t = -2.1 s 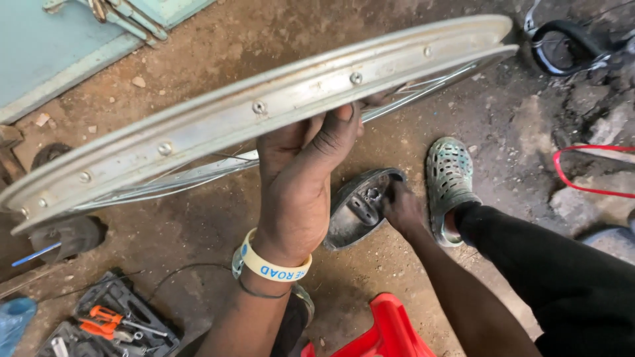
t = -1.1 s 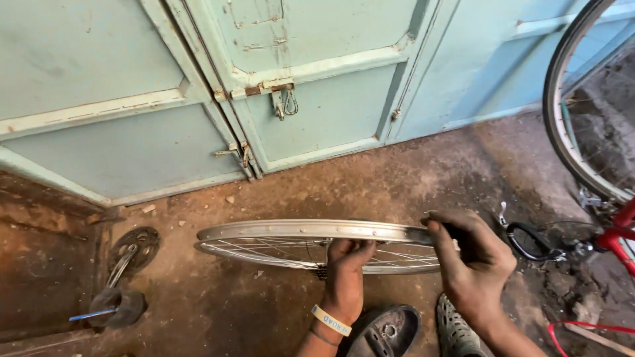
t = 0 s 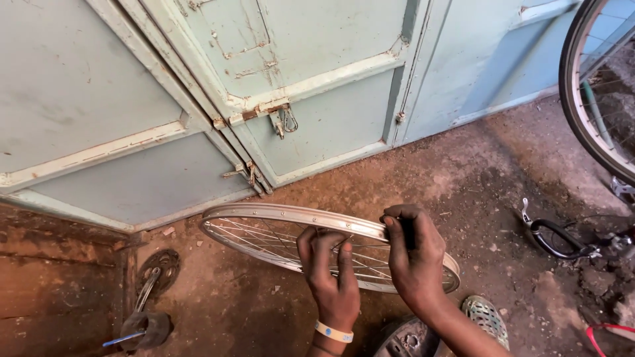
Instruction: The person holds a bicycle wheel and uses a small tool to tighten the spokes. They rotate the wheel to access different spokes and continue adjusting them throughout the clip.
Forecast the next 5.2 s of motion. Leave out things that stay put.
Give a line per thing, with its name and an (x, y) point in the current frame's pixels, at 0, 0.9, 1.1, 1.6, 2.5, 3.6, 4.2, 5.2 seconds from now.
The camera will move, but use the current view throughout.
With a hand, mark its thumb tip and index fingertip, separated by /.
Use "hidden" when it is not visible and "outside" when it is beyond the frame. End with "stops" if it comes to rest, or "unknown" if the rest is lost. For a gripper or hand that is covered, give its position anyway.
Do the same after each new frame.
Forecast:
silver spoked bicycle wheel: (329, 250) (314, 258) (308, 260) (316, 252) (319, 248) (315, 250) stops
small black spoke tool: (408, 231) (401, 224) (400, 222) (404, 225) (411, 230) (403, 235) hidden (397, 246)
left hand: (344, 244)/(347, 242) (354, 256)/(368, 253) (362, 255)/(372, 275) (365, 251)/(378, 249) (372, 247)/(375, 252) (371, 249)/(379, 244) (368, 249)/(378, 244) (357, 248)/(369, 238)
right hand: (390, 220)/(388, 218) (374, 245)/(366, 242) (381, 244)/(369, 245) (386, 239)/(374, 238) (391, 243)/(376, 241) (386, 249)/(373, 247) (383, 251)/(370, 247) (378, 242)/(374, 238)

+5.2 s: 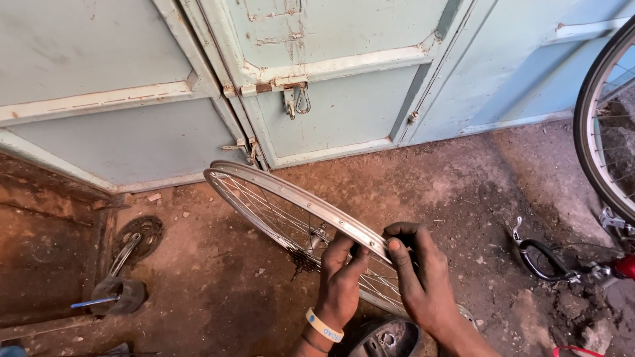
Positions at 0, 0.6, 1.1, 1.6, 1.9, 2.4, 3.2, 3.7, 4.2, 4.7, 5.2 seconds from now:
silver spoked bicycle wheel: (321, 238) (322, 239) (318, 236) hidden hidden hidden outside outside outside outside outside
left hand: (369, 245)/(382, 236) (367, 244)/(382, 240) (342, 227)/(345, 233) unknown
right hand: (392, 242)/(386, 237) (392, 244)/(386, 238) (397, 290)/(413, 257) (462, 347)/(460, 320) outside outside outside outside outside outside outside

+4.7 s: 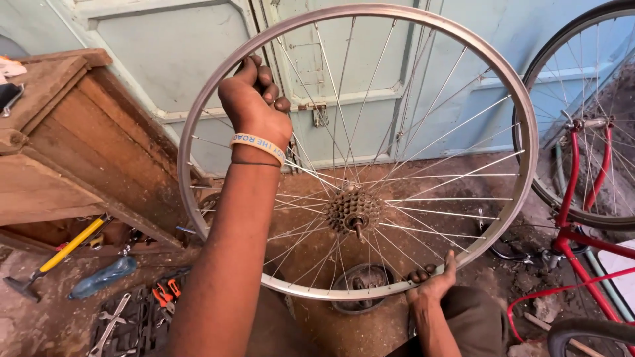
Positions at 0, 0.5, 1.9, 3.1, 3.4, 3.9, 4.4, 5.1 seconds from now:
silver spoked bicycle wheel: (354, 178) (370, 185) (344, 191) (350, 181) (362, 172) (375, 172) (368, 182) (362, 181)
left hand: (253, 60)/(258, 60) (267, 100)/(262, 93) (252, 136)/(247, 132) (247, 133)/(253, 129) (257, 133)/(253, 127) (270, 121)/(269, 114) (297, 99)/(293, 96) (283, 94)/(282, 91)
right hand: (450, 252)/(448, 253) (467, 240)/(462, 245) (438, 227)/(438, 230) (479, 221)/(454, 232) (486, 235)/(470, 236) (489, 252)/(478, 250) (472, 247)/(459, 257) (472, 249)/(461, 247)

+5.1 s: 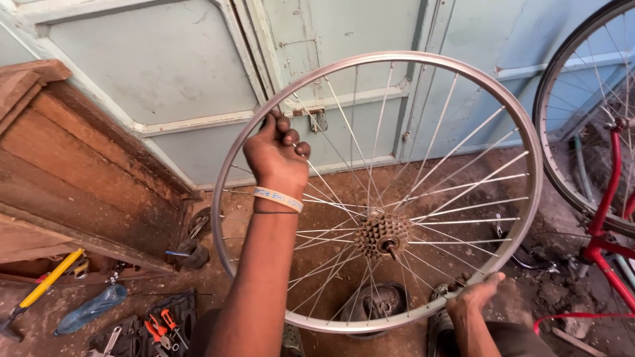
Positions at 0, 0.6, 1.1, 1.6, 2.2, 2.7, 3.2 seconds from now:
silver spoked bicycle wheel: (377, 208) (374, 209) (378, 208) (385, 207) (384, 206) (375, 184) (345, 209)
left hand: (276, 116)/(275, 113) (281, 107)/(278, 106) (284, 117)/(279, 108) (304, 115)/(300, 102) (289, 112)/(282, 107) (255, 154)/(257, 157) (259, 217)/(258, 204)
right hand: (506, 276)/(490, 271) (498, 274)/(482, 275) (502, 278)/(489, 280) (502, 279)/(484, 279) (504, 280)/(492, 275) (504, 205)/(504, 212) (414, 181)/(428, 195)

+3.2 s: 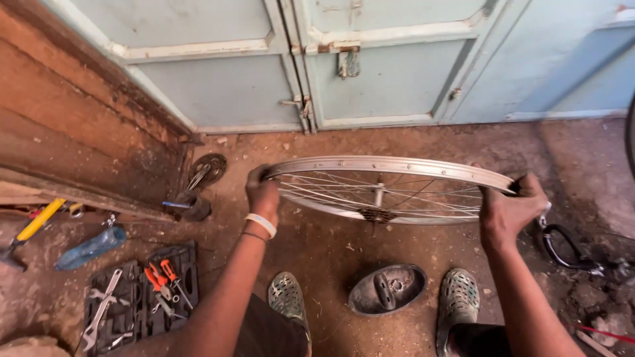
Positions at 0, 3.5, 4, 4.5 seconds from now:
silver spoked bicycle wheel: (382, 190) (372, 147) (365, 130) (359, 113)
small dark cup with a blue brush: (195, 207) (356, 228) (365, 208) (368, 206)
left hand: (270, 182)/(270, 167) (346, 232)/(347, 228) (356, 211)/(359, 215) (356, 207)/(357, 203)
right hand: (486, 167)/(504, 190) (395, 108)/(421, 110) unknown

